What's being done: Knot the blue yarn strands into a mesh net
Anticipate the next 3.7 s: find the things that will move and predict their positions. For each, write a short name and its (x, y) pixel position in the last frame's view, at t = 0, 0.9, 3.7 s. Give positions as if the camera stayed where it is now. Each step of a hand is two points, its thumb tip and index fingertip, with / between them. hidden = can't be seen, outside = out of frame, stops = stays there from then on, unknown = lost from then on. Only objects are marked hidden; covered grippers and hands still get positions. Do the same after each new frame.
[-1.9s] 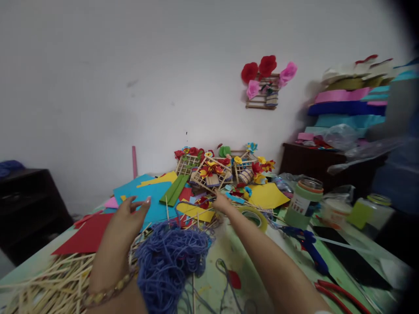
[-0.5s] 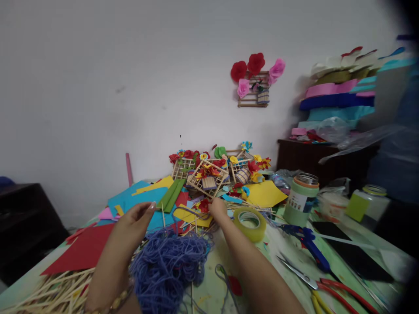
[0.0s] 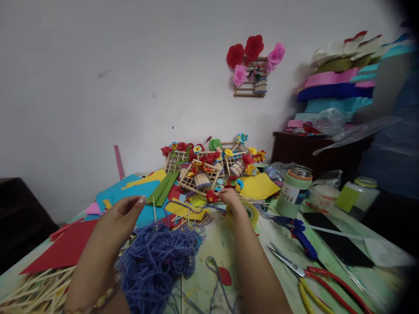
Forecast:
small red paper flower: (212, 196) (195, 206) (193, 205)
right hand: (214, 194)/(216, 194) (200, 201)/(201, 200) (333, 233)/(340, 235)

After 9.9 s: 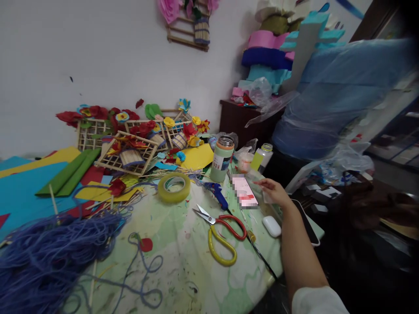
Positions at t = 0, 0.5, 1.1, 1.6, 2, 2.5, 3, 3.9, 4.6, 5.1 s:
blue yarn bundle: (52, 257) (52, 257) (52, 257) (52, 257) (52, 257) (52, 257) (52, 257) (41, 266) (2, 292) outside
right hand: (259, 187)/(260, 185) (286, 216)/(283, 219) outside (263, 247)/(253, 252) (156, 261)/(158, 264) (163, 277)/(165, 285) (158, 302)/(169, 307) (174, 269)/(166, 272) (152, 211)/(152, 207) (117, 272)/(111, 261)

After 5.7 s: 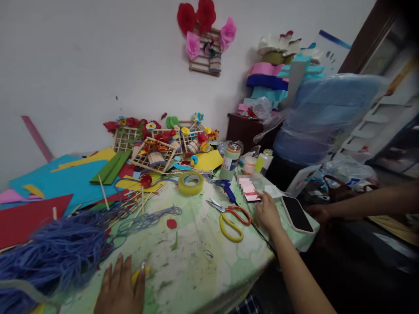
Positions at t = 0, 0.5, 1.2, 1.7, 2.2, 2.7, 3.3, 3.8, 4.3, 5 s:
blue yarn bundle: (59, 255) (59, 255) (59, 255) (59, 255) (59, 255) (59, 255) (31, 268) (53, 263) (84, 254) (108, 222)
left hand: (146, 273)/(133, 259) (135, 275)/(123, 265) (138, 269)/(129, 259) (139, 269)/(130, 259) (140, 268)/(130, 259) (113, 258)/(112, 237) (111, 255)/(106, 245) unknown
right hand: (259, 202)/(257, 194) (257, 205)/(255, 197) (256, 204)/(253, 196) (256, 204)/(253, 196) (268, 203)/(270, 202) (232, 216)/(235, 225) (164, 197)/(166, 197) unknown

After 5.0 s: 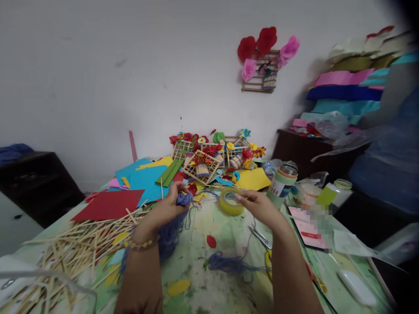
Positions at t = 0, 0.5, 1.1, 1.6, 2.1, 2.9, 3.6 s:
blue yarn bundle: (169, 227) (183, 219) (183, 221) (171, 223) (169, 224) (165, 224) (183, 221)
left hand: (186, 203)/(187, 185) (201, 201)/(201, 195) (191, 196)/(190, 197) (154, 176)/(152, 182) unknown
right hand: (237, 193)/(236, 200) (203, 205)/(207, 199) (222, 197)/(226, 194) (217, 195)/(220, 193) (206, 238)/(207, 237) (267, 177)/(267, 187) (199, 207)/(196, 201)

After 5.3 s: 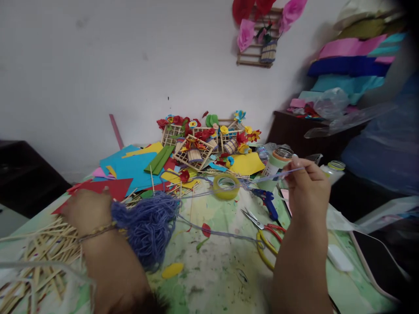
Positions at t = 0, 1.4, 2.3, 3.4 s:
left hand: (116, 185)/(102, 195) (250, 276)/(280, 303) (253, 265)/(262, 273) (245, 239)/(255, 218)
right hand: (296, 160)/(291, 165) (201, 221)/(191, 217) (204, 219)/(198, 213) (230, 180)/(221, 189)

